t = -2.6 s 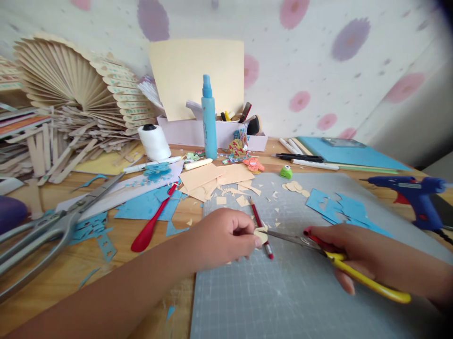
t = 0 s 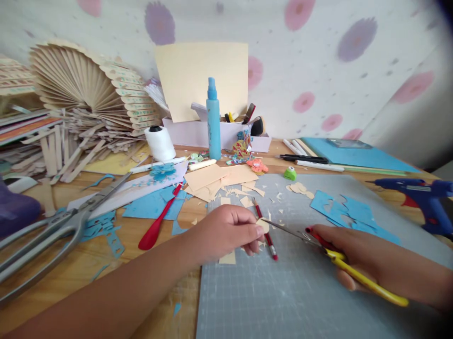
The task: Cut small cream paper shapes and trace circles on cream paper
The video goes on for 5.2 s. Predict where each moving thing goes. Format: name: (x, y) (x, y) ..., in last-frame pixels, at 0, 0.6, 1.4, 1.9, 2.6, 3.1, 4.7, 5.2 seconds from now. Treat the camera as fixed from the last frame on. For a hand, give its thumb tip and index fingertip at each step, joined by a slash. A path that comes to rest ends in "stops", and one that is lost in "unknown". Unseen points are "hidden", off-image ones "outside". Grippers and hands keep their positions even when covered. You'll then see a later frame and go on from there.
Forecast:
scissors with red and yellow handles: (322, 246) (324, 255) (319, 247) (318, 249) (327, 245) (326, 248) (323, 251) (326, 233)
small round cream paper piece: (263, 226) (260, 247) (262, 230) (261, 235) (259, 218) (265, 232) (264, 234) (261, 231)
left hand: (267, 232)/(259, 246) (253, 254)/(245, 263) (265, 237)/(259, 251) (263, 246)/(249, 254) (263, 226)/(256, 242) (267, 236)/(255, 253) (268, 240)/(252, 254) (263, 237)/(250, 251)
right hand: (325, 270)/(315, 261) (329, 266)/(321, 271) (333, 269)/(317, 264) (330, 274)/(319, 263) (333, 271)/(324, 262) (334, 272)/(321, 266) (328, 274)/(321, 265) (323, 251)/(327, 256)

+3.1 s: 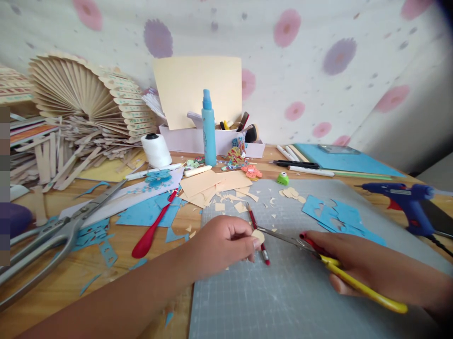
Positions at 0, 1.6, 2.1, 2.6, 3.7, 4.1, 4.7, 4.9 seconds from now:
scissors with red and yellow handles: (317, 252) (314, 255) (316, 238) (321, 222) (296, 248) (294, 240) (293, 238) (297, 239)
small round cream paper piece: (258, 237) (256, 239) (253, 236) (248, 221) hidden hidden hidden hidden
left hand: (259, 241)/(248, 258) (260, 245)/(245, 259) (255, 242)/(243, 256) (250, 223)/(246, 240) (260, 190)/(251, 189) (219, 267)/(215, 270) (213, 259)/(213, 257) (211, 257)/(214, 258)
right hand: (325, 276)/(313, 271) (319, 278)/(312, 269) (314, 255)/(318, 260) (316, 239)/(320, 238) (300, 260)/(296, 243) (294, 252)/(289, 233) (302, 243)/(289, 230) (303, 247)/(295, 237)

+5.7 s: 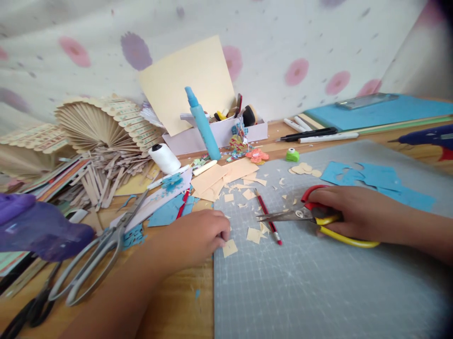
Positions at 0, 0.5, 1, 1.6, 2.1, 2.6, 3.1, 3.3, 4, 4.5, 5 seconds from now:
scissors with red and yellow handles: (311, 216) (312, 215) (313, 214) (314, 215) (314, 215) (314, 213) (314, 214) (314, 214) (325, 207) (322, 225) (319, 220)
small cream paper square: (229, 248) (230, 253) (232, 256) (237, 280) (238, 289) (241, 302) (236, 316) (236, 280) (252, 208) (255, 203) (251, 211)
left hand: (220, 240)/(220, 248) (220, 251)/(223, 251) (223, 261)/(225, 257) (228, 285)/(229, 277) (232, 295)/(230, 290) (241, 314)/(238, 303) (233, 315)/(231, 328) (232, 279)/(219, 293) (260, 214)/(248, 215) (258, 210)/(255, 214) (242, 209)/(246, 214)
right hand: (321, 222)/(308, 213) (320, 222)/(309, 212) (320, 223)/(311, 213) (321, 222)/(311, 214) (319, 222)/(313, 215) (318, 222)/(310, 211) (319, 221)/(310, 211) (319, 221)/(308, 210) (324, 224)/(316, 207) (324, 239)/(313, 217) (321, 234)/(310, 215)

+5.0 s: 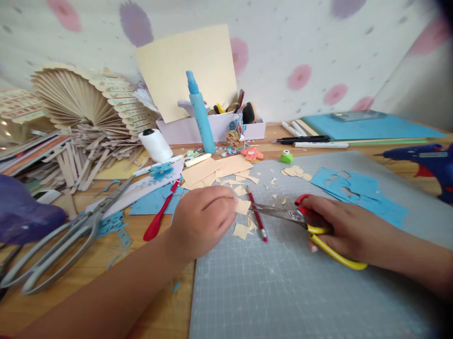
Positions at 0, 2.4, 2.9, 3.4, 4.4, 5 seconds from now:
scissors with red and yellow handles: (304, 221) hidden hidden (303, 226) (303, 229) (306, 231)
small cream paper square: (241, 205) (242, 210) (243, 211) (244, 214) (248, 215) (247, 218)
left hand: (232, 203)/(235, 208) (253, 213)/(241, 215) (257, 213)/(239, 216) (256, 218)/(241, 220) (254, 220)/(243, 224) (253, 222)/(246, 224)

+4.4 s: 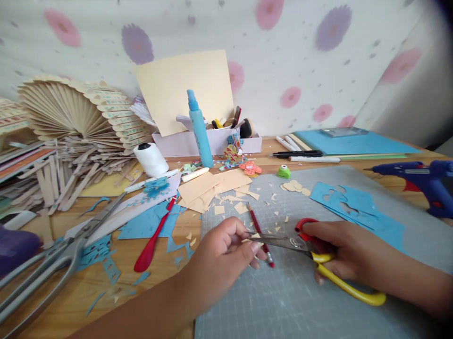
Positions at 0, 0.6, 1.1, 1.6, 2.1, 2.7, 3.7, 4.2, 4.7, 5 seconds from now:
scissors with red and yellow handles: (309, 250) (312, 251) (312, 253) (315, 248) (316, 251) (315, 251) (311, 252) (314, 254) stops
left hand: (260, 244)/(249, 249) (259, 246)/(252, 249) (260, 249)/(251, 253) (257, 241)/(250, 252) (259, 244)/(246, 242) (260, 246)/(253, 251) (260, 242)/(250, 250) (261, 245)/(252, 252) (261, 248)/(250, 255) (262, 249)/(250, 258)
right hand: (305, 276)/(316, 255) (311, 274)/(319, 259) (314, 269)/(315, 258) (317, 266)/(312, 252) (313, 270)/(310, 253) (312, 271)/(320, 261) (306, 271)/(314, 264) unknown

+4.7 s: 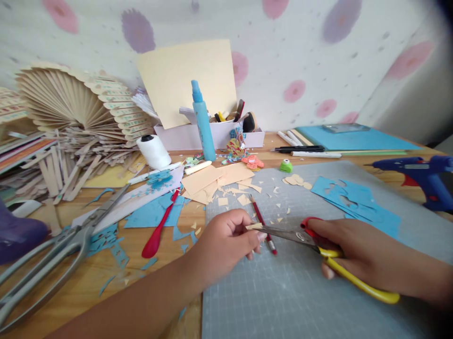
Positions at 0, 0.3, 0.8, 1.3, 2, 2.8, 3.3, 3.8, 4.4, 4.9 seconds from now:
scissors with red and yellow handles: (316, 245) (315, 244) (314, 243) (313, 243) (308, 241) (310, 244) (318, 237) (318, 234) (316, 236) (314, 238)
small cream paper square: (254, 227) (255, 229) (254, 229) (253, 229) (252, 229) (256, 234) (255, 237) (258, 228) (253, 223) (256, 221)
left hand: (265, 235)/(254, 242) (266, 236)/(254, 244) (264, 235)/(251, 243) (265, 236)/(254, 242) (262, 232)/(254, 238) (262, 240)/(250, 245) (262, 240)/(250, 240) (262, 227)/(251, 243) (254, 215)/(253, 224) (264, 220)/(249, 222)
right hand: (311, 265)/(311, 251) (308, 265)/(313, 253) (307, 262)/(317, 257) (314, 262)/(315, 256) (312, 262)/(315, 253) (308, 267)/(319, 255) (319, 258)/(317, 248) (312, 252)/(315, 243) (317, 257)/(316, 245) (313, 258)/(320, 252)

